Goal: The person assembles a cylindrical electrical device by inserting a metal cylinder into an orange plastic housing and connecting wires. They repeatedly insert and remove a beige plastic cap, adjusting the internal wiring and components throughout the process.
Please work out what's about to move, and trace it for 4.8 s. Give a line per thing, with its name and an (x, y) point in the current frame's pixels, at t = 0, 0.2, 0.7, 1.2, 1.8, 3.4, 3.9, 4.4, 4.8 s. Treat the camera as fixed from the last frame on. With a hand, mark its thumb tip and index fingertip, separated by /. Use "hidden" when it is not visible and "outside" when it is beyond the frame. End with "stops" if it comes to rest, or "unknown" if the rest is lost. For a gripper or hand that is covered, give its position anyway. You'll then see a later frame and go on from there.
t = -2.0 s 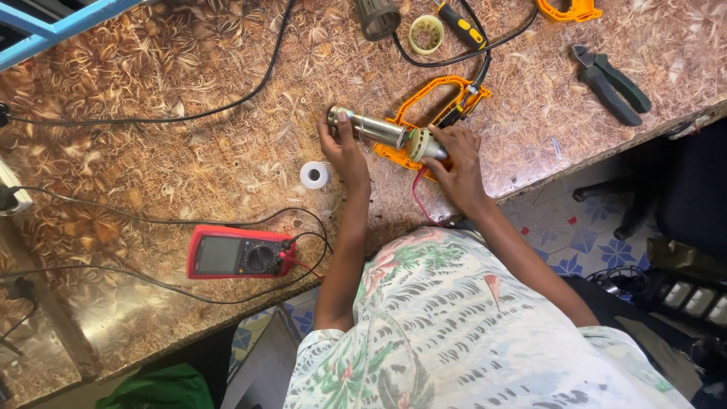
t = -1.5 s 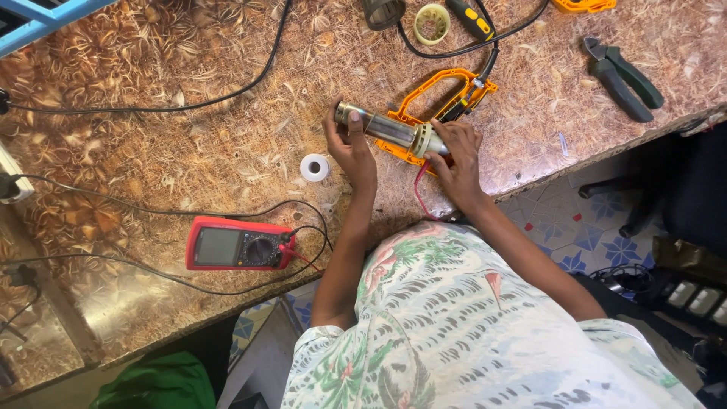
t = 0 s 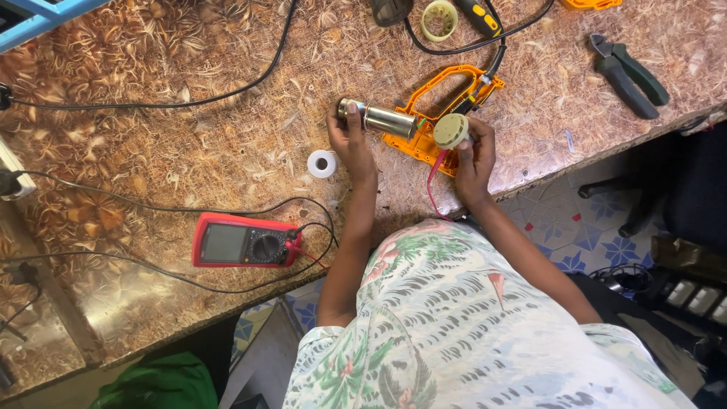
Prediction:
beige plastic cap with motor: (451, 132) (451, 131) (449, 130) (447, 130) (446, 130) (439, 141) (428, 139) (433, 136) (439, 136)
right hand: (467, 142)/(468, 117) (467, 141)/(467, 117) (465, 142)/(464, 119) (461, 142)/(456, 123) (460, 141)/(455, 123) (455, 143)/(443, 131) (447, 132)/(432, 126) (450, 127)/(444, 125) (455, 128)/(448, 126)

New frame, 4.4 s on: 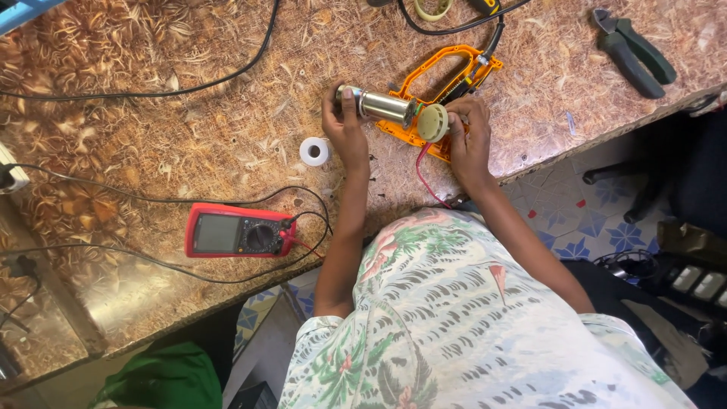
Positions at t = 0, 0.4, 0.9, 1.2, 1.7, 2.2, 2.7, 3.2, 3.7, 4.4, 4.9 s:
shiny metal cylinder: (377, 105) (381, 107) (379, 104) (384, 108) (386, 113) (384, 106) (383, 104) (369, 113) stops
beige plastic cap with motor: (434, 123) (441, 123) (440, 125) (439, 125) (435, 126) (431, 125) (432, 136) (408, 156) stops
left hand: (348, 94)/(342, 84) (353, 93)/(348, 84) (344, 92)/(339, 77) (347, 94)/(345, 75) (351, 96)/(349, 78) (350, 76)/(356, 77) (339, 82)/(357, 73) (326, 82)/(350, 75) (323, 87)/(348, 85) (326, 80)/(353, 85) (329, 83)/(354, 88)
right hand: (451, 114)/(446, 111) (457, 114)/(449, 112) (458, 116)/(449, 114) (455, 118)/(447, 118) (448, 117)/(441, 118) (446, 114)/(438, 119) (445, 133)/(433, 122) (399, 137)/(396, 113) (393, 140)/(391, 115) (392, 138)/(385, 106) (394, 142)/(387, 112)

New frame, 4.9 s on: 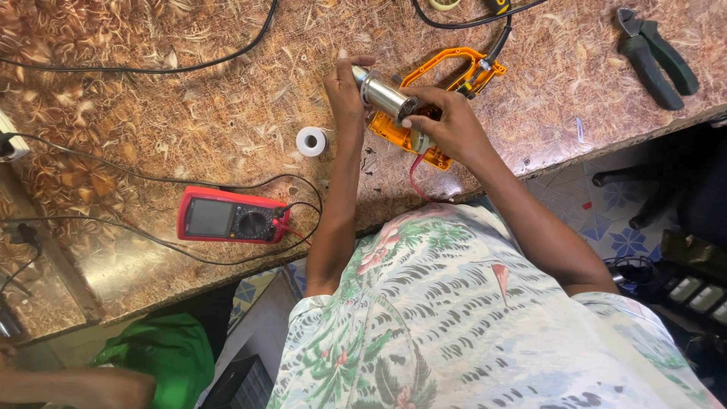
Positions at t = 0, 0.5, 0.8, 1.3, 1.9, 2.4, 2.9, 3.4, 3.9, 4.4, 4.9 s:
shiny metal cylinder: (383, 95) (381, 93) (379, 94) (380, 96) (381, 96) (373, 94) (369, 106) (378, 100) (374, 103) (369, 99) (379, 84)
beige plastic cap with motor: (420, 141) (420, 141) (420, 141) (420, 141) (420, 141) (422, 125) (419, 122) (418, 122) (413, 126) (414, 125) (426, 120)
left hand: (343, 55)/(369, 61) (345, 51)/(370, 60) (347, 52)/(370, 60) (346, 53)/(371, 62) (346, 54)/(370, 62) (327, 59)/(349, 63) (325, 77)/(341, 79) (327, 65)/(343, 68) (336, 68)/(345, 71) (368, 75)/(382, 87) (417, 101)/(409, 75)
right hand: (407, 124)/(402, 90) (404, 124)/(401, 91) (409, 115)/(395, 94) (409, 115)/(398, 97) (409, 117)/(400, 96) (426, 141)/(430, 112) (423, 136)/(425, 109) (417, 137)/(426, 103) (412, 137)/(420, 110) (412, 137)/(420, 110) (429, 132)/(427, 113)

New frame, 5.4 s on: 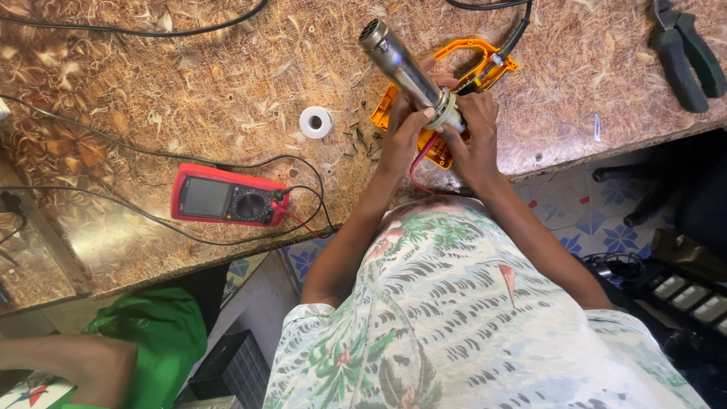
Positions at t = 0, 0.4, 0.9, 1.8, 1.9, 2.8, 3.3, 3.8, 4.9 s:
shiny metal cylinder: (401, 66) (403, 67) (404, 88) (404, 106) (406, 106) (399, 105) (407, 97) (417, 94) (424, 89)
beige plastic cap with motor: (445, 111) (453, 106) (459, 110) (461, 120) (461, 120) (455, 124) (457, 124) (456, 119) (451, 124)
left hand: (435, 111)/(431, 62) (440, 111)/(438, 68) (450, 119)/(442, 85) (450, 127)/(443, 91) (447, 129)/(440, 89) (438, 113)/(429, 98) (434, 104)/(432, 91) (430, 115)/(424, 74) (440, 113)/(424, 81)
right hand: (440, 124)/(443, 105) (454, 117)/(467, 77) (464, 123)/(469, 84) (432, 138)/(451, 85) (434, 136)/(452, 85) (430, 138)/(448, 94) (435, 132)/(451, 90) (451, 128)/(449, 81) (471, 98)/(448, 80)

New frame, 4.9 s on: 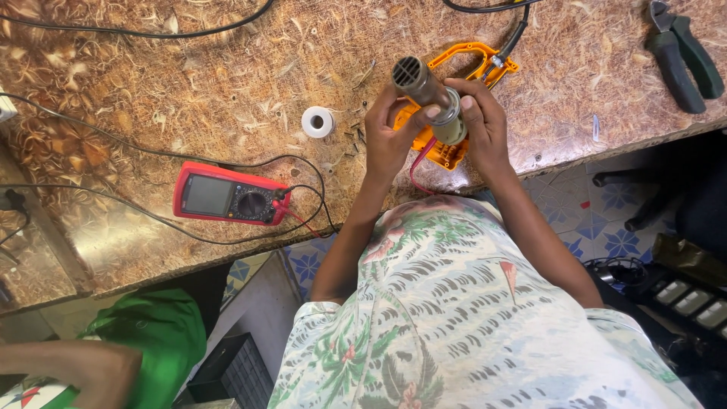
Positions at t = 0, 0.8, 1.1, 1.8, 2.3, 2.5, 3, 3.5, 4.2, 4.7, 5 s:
shiny metal cylinder: (424, 87) (396, 84) (398, 82) (394, 84) (391, 86) (389, 89) (383, 95) stops
beige plastic cap with motor: (450, 123) (445, 124) (448, 123) (447, 122) (449, 123) (450, 118) (455, 124) (468, 116) (452, 143) (477, 115) (488, 109)
left hand: (439, 111)/(423, 79) (410, 92)/(396, 72) (439, 125)/(397, 71) (433, 122)/(392, 73) (424, 117)/(382, 72) (425, 117)/(384, 72) (417, 119)/(378, 77) (420, 123)/(383, 83) (421, 124)/(384, 81) (417, 121)/(378, 80) (415, 120)/(377, 81)
right hand: (470, 97)/(447, 79) (422, 124)/(439, 77) (426, 125)/(446, 81) (423, 119)/(445, 85) (427, 119)/(439, 100) (429, 126)/(445, 91) (441, 148)/(453, 100) (464, 138)/(470, 93) (473, 150)/(443, 127) (462, 138)/(474, 94) (479, 136)/(488, 85)

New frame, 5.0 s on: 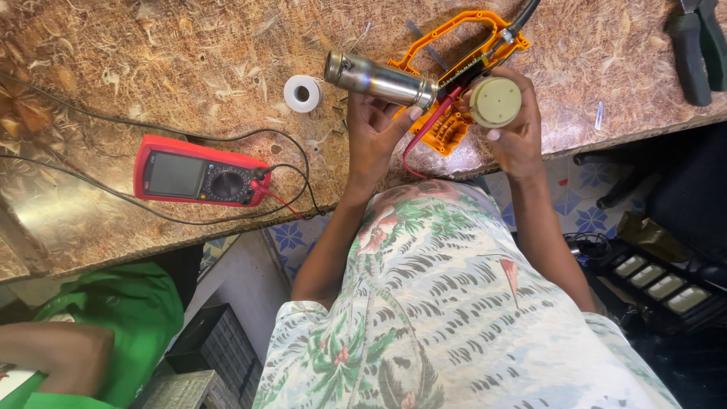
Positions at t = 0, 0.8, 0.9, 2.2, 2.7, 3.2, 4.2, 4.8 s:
shiny metal cylinder: (381, 82) (378, 81) (378, 81) (374, 57) stops
beige plastic cap with motor: (495, 102) (491, 105) (492, 105) (464, 97) (454, 116) (477, 107) (516, 81) (529, 96)
left hand: (416, 111)/(375, 62) (415, 113)/(374, 64) (415, 112)/(374, 65) (386, 91)/(355, 62) (381, 92)/(355, 63) (377, 93)/(354, 66) (376, 89)/(352, 63) (376, 87)/(352, 63)
right hand: (483, 132)/(497, 74) (498, 135)/(483, 70) (499, 135)/(485, 67) (483, 108)/(460, 71) (469, 135)/(460, 88) (505, 119)/(480, 75) (537, 89)/(501, 61) (541, 108)/(511, 73)

